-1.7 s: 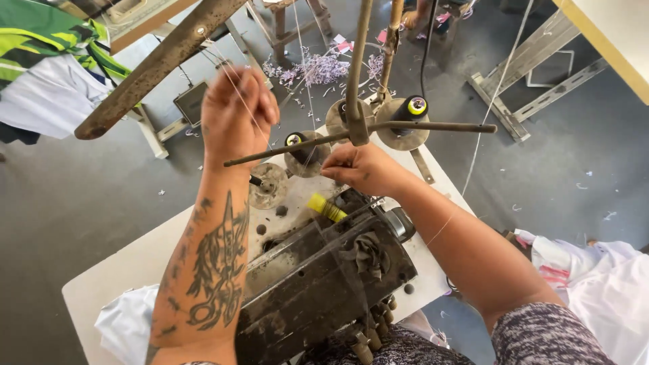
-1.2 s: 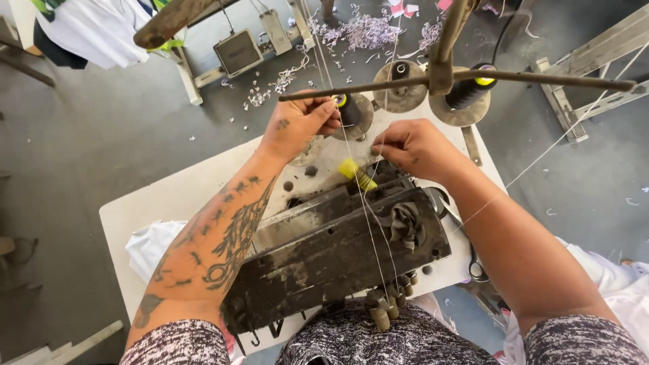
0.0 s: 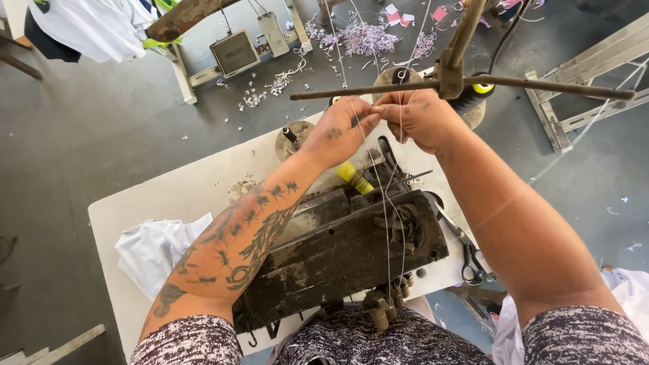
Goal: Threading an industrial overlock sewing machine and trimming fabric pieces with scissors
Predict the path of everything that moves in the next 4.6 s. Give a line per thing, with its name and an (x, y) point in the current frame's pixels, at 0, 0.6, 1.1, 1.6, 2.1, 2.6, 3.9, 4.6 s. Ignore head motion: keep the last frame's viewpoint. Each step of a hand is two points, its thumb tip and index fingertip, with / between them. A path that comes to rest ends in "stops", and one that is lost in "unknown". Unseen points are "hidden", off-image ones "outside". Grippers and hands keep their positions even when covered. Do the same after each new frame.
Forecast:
white thread: (371, 112) (376, 129) (365, 108) (358, 129) (353, 132) (347, 132) (353, 130) (335, 103)
left hand: (376, 119)/(372, 122) (367, 136)/(361, 139) (361, 90)/(371, 102) (349, 145)/(346, 143) (345, 128)/(345, 127) (333, 135)/(341, 136) (348, 139)/(349, 120) (326, 109)/(316, 117)
right hand: (375, 110)/(376, 113) (379, 129)/(378, 131) (392, 108)/(381, 96) (352, 136)/(344, 136) (349, 148)/(344, 146) (362, 129)/(362, 130) (346, 130)/(345, 129) (331, 91)/(332, 100)

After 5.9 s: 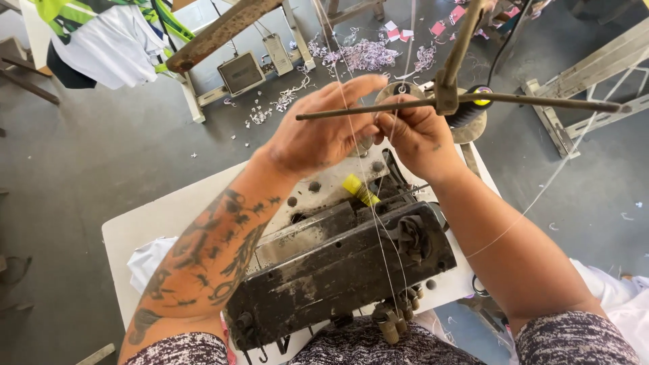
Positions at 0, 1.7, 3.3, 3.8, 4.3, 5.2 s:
black-handled scissors: (478, 284) (478, 284) hidden hidden (412, 287) (349, 260)
right hand: (379, 112)/(373, 121) (505, 241)/(512, 233) unknown

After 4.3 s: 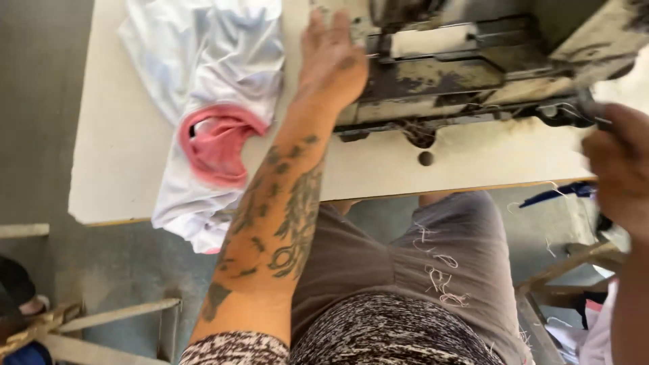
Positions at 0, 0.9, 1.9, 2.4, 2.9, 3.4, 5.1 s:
black-handled scissors: (588, 114) (492, 53) (444, 149) (481, 94) (491, 74) (479, 146) (554, 180)
white thread: hidden hidden (384, 81) (386, 87) (365, 48) (367, 43) outside
left hand: (354, 47)/(331, 13) (367, 49)/(347, 7) (378, 98)/(362, 71) (379, 111)/(368, 109) (355, 17)/(343, 38) outside (171, 3)/(178, 18)
right hand: (580, 128)/(583, 103) (457, 64)/(449, 43) (403, 145)/(402, 135) (472, 105)/(462, 88) (484, 87)/(478, 88) (453, 171)/(451, 142) outside

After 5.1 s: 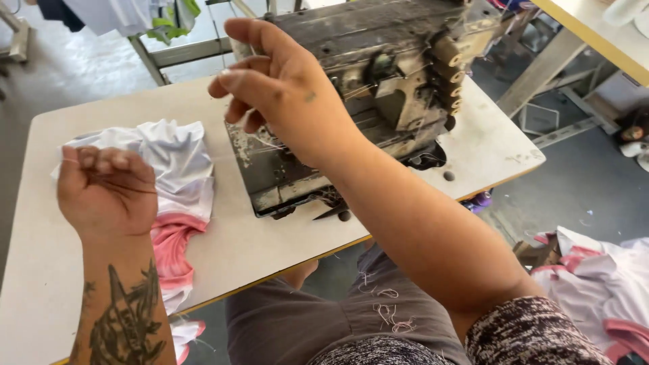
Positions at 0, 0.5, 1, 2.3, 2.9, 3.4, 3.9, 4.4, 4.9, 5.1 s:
black-handled scissors: (340, 211) (340, 211) (340, 211) (340, 211) (340, 211) (340, 211) (340, 211) (368, 204) (362, 238) (278, 252)
white thread: (177, 127) (187, 121) hidden (277, 174) (167, 179) (217, 175) (192, 170) (230, 198) (196, 185) (146, 223)
left hand: (97, 146)/(105, 155) (61, 201)/(37, 221) (54, 172)/(54, 171) (254, 181)/(251, 193) (2, 231)/outside (98, 194)/(105, 195) (73, 198)/(59, 220) (83, 208)/(86, 206) (133, 217)/(121, 241) (35, 273)/(35, 288)
right hand: (222, 87)/(221, 39) (220, 100)/(221, 56) (198, 113)/(189, 109) unknown

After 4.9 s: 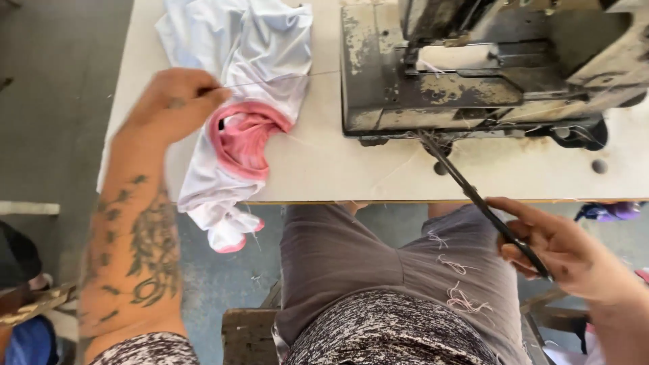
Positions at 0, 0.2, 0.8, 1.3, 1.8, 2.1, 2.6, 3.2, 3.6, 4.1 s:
black-handled scissors: (479, 201) (394, 183) (480, 205) (499, 216) (466, 161) (472, 155) stops
white thread: (294, 77) (238, 103) hidden hidden hidden hidden (424, 63) (424, 63) (424, 63) (383, 60)
left hand: (226, 93)/(210, 115) (135, 119)/(134, 134) (314, 261)/(315, 218) (342, 223)/(354, 205) (218, 344)/(218, 347) (198, 346)/outside (335, 41)/(321, 27) (368, 37)/outside (360, 43)/(361, 23) (364, 52)/(353, 62)
right hand: (510, 251)/(485, 200) (432, 213)/(393, 187) (518, 254)/(488, 196) (535, 266)/(508, 207) (505, 191)/(475, 165) (514, 173)/(485, 151) (457, 81)/(465, 58) (436, 49)/(469, 52) (518, 148)/(520, 141) (526, 217)/(529, 212)

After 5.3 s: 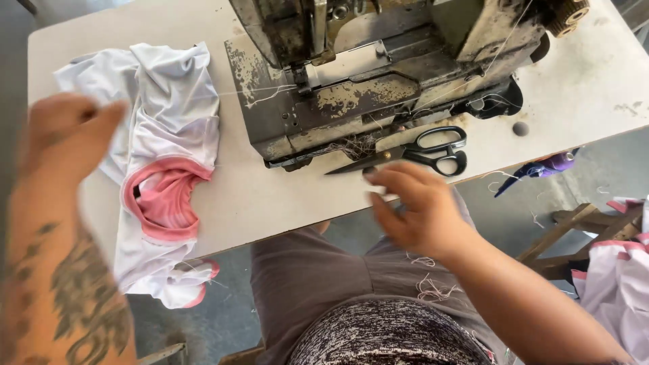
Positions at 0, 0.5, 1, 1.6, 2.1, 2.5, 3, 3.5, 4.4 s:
black-handled scissors: (408, 154) (408, 154) (408, 154) (408, 154) (408, 154) (412, 155) (419, 173) (429, 185) (370, 235)
white thread: (248, 94) (257, 106) (261, 103) (260, 107) (260, 110) (263, 125) (276, 123) (279, 133) outside
left hand: (117, 107)/(84, 135) (155, 161)/(160, 165) (189, 148)/(188, 132) unknown
right hand: (371, 194)/(369, 182) (177, 191)/(181, 197) (395, 181)/(403, 160) (478, 79)/(508, 40) (509, 137)/(513, 118) (462, 169)/(435, 156) (459, 197)/(439, 178) (466, 225)/(444, 191) (417, 268)/(376, 223)

